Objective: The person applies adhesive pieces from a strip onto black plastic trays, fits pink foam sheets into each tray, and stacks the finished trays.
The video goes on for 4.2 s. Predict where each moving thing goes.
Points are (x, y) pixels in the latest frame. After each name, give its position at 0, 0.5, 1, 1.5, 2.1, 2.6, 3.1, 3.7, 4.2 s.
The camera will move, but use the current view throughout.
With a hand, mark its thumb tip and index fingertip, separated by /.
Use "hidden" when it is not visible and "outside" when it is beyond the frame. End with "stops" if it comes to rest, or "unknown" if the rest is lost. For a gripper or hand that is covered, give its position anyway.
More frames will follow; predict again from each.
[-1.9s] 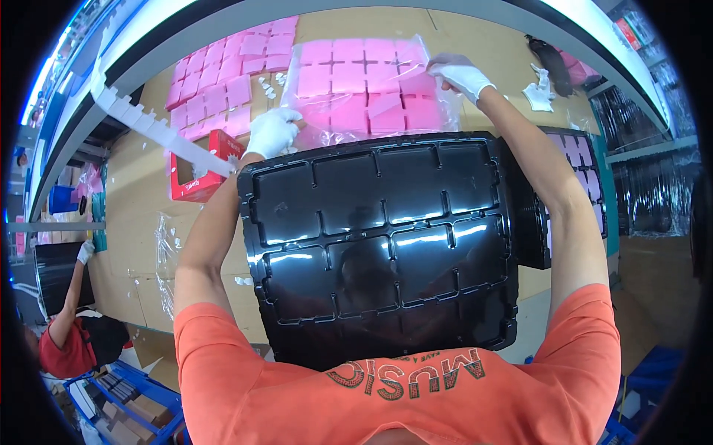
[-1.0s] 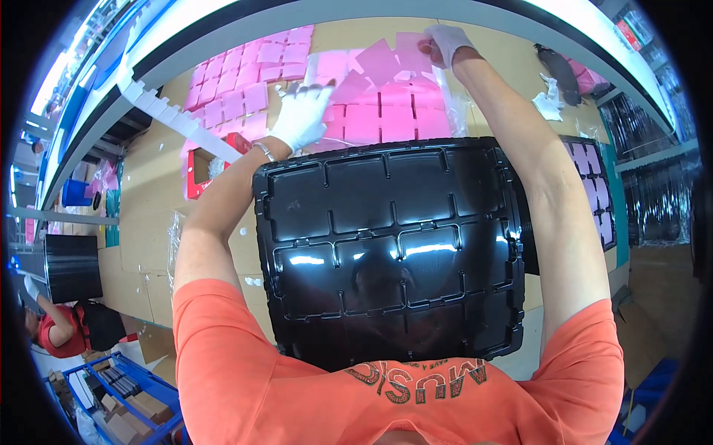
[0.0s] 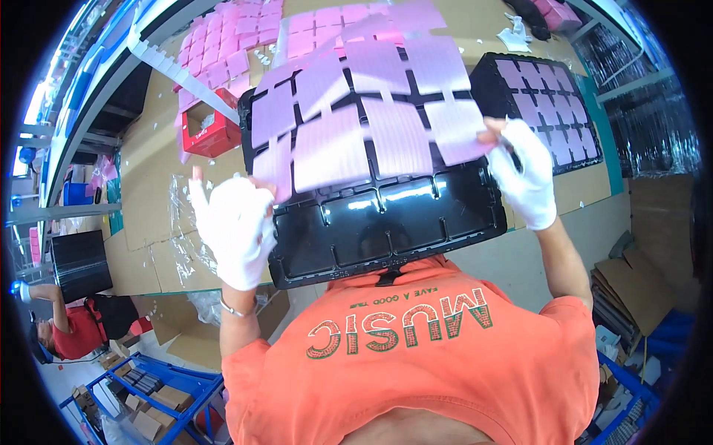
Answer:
black plastic tray: (373, 184) (373, 184) (373, 184) (373, 184) (373, 184) (373, 184) (373, 184) (373, 184) (368, 157)
pink foam sheet: (362, 109) (364, 154) (366, 157) (366, 161) (371, 149) (374, 154) (373, 149) (376, 150) (370, 152)
left hand: (261, 197)/(269, 196) (298, 261)/(306, 261) (306, 274)/(304, 264) (344, 295)/(315, 248) (338, 292)/(307, 263) (273, 142)/(285, 127) (272, 124)/(292, 107) (261, 127)/(271, 113) (256, 182)/(255, 176)
right hand: (496, 146)/(487, 120) (499, 211)/(493, 193) (488, 226)/(485, 213) (462, 250)/(464, 212) (481, 243)/(485, 206) (440, 88)/(423, 84) (423, 78)/(412, 74) (434, 69)/(438, 63) (482, 121)/(484, 117)

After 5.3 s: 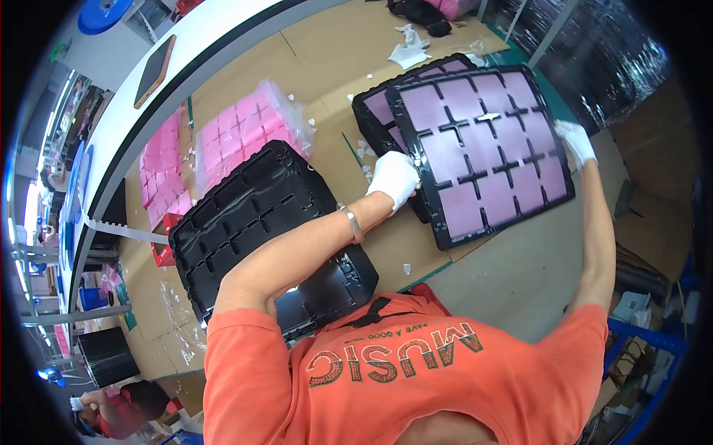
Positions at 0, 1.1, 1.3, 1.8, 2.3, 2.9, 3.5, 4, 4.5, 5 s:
black plastic tray: (486, 150) (455, 123) (442, 124) stops
pink foam sheet: (486, 150) (455, 123) (443, 123) stops
white strip of adhesive pieces: (125, 231) (125, 231) (125, 231) (126, 231) (132, 247) (139, 235) (140, 240) (131, 238) (133, 232) (137, 243)
small white adhesive piece: hidden hidden hidden hidden hidden (161, 253) (192, 243) stops
small white adhesive piece: hidden hidden hidden hidden hidden hidden hidden hidden (149, 256) (239, 318)
left hand: (415, 170)/(418, 173) (349, 171)/(339, 160) (152, 229)/(139, 225) (152, 243)/(155, 236) (168, 262)/(172, 257) (175, 253)/(172, 251) (167, 251)/(169, 241) (164, 253)/(167, 243) (166, 249)/(160, 243) (150, 251)/(153, 242)
right hand: (556, 127)/(554, 126) (525, 90)/(527, 84) (531, 93)/(530, 86) (187, 203)/(189, 189) (155, 251)/(164, 242) (161, 241)/(173, 242) (210, 210)/(216, 196) (155, 235)/(169, 227) (149, 252)/(159, 248) (237, 314)/(245, 301)

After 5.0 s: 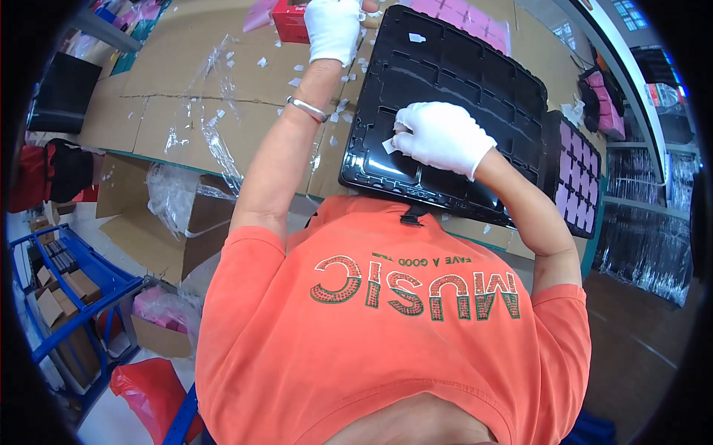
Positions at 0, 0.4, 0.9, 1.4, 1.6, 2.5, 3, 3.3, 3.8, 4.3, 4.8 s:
small white adhesive piece: hidden hidden hidden hidden outside (518, 96) (508, 74) (514, 78) (524, 87) (533, 95) (533, 95)
small white adhesive piece: hidden hidden hidden hidden hidden hidden hidden hidden outside (517, 176) (513, 188)
right hand: (400, 141)/(412, 137) (440, 151)/(416, 135) outside outside outside (525, 97)/(529, 95) (515, 85)/(510, 76) outside outside (525, 177)/(524, 182) (522, 215)/(520, 190)

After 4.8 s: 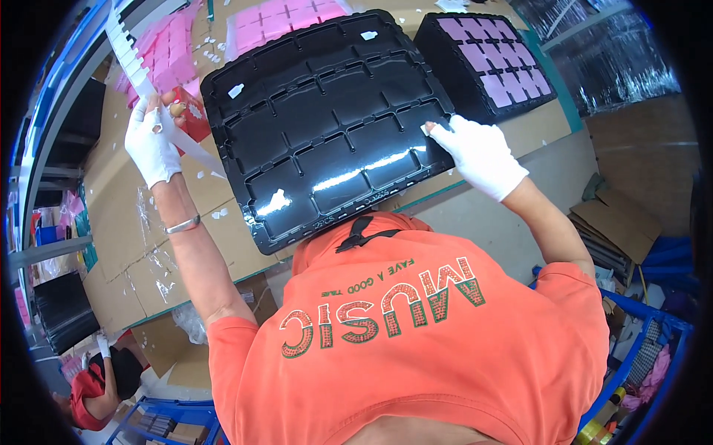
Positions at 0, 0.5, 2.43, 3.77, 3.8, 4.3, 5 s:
white strip of adhesive pieces: (131, 61) (140, 63) hidden hidden hidden (158, 44) (158, 44)
left hand: (152, 95)/(157, 90) (159, 105)/(167, 99) (297, 216)/(285, 200) (267, 219)/(266, 212) (264, 221)/(262, 215) (225, 101)/(222, 93) (231, 96)/(232, 90)
right hand: (457, 145)/(435, 124) outside (221, 3)/outside (411, 83)/(399, 66) (414, 83)/(402, 66) (415, 89)/(405, 73) (426, 90)/(419, 76)

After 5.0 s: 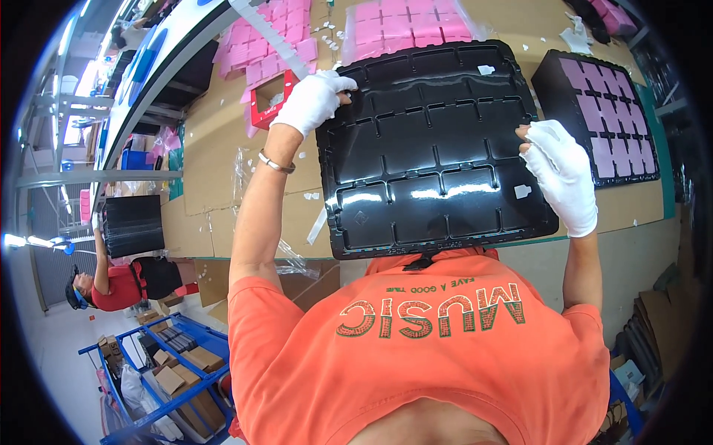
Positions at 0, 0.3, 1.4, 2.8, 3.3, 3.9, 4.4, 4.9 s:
left hand: (344, 97)/(346, 91) (339, 98)/(343, 93) (472, 68)/(482, 63) (516, 174)/(520, 164) (502, 187)/(509, 179) (480, 189)/(499, 191) (241, 82)/(239, 79) (261, 72)/(258, 74)
right hand: (529, 151)/(525, 134) (527, 150)/(522, 138) (558, 169)/(555, 159) (568, 187)/(567, 178) (568, 196)/(567, 185) (566, 196)/(566, 186) (563, 177)/(560, 172) (544, 56)/(538, 47)

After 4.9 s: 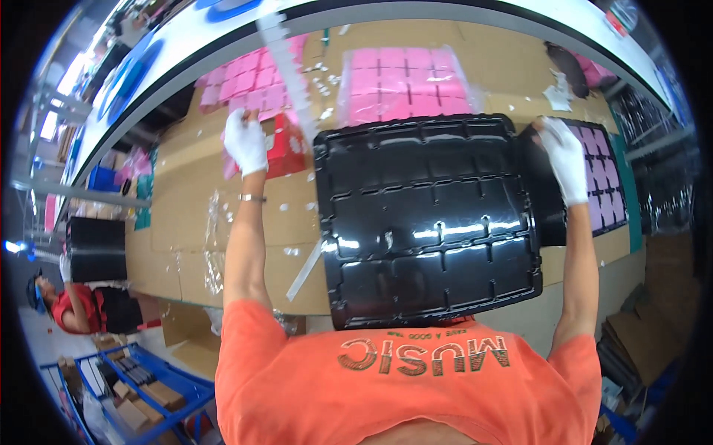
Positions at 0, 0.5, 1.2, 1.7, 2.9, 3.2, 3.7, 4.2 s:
pink foam sheet: (403, 85) (403, 85) (400, 92) (403, 91) (397, 79) (408, 110) (441, 188) (434, 225)
left hand: (251, 113)/(247, 114) (378, 108)/(398, 103) (364, 129)/(361, 118) (366, 121)/(362, 110) (341, 106)/(340, 100) (321, 139)/(322, 123) (345, 277)/(354, 274) (345, 307)/(359, 301)
right hand: (539, 131)/(534, 120) (459, 118)/(452, 110) (452, 108)/(453, 103) (450, 92)/(450, 90) (465, 68)/(461, 61) (505, 110)/(496, 92) (537, 244)/(531, 228) (530, 270)/(525, 262)

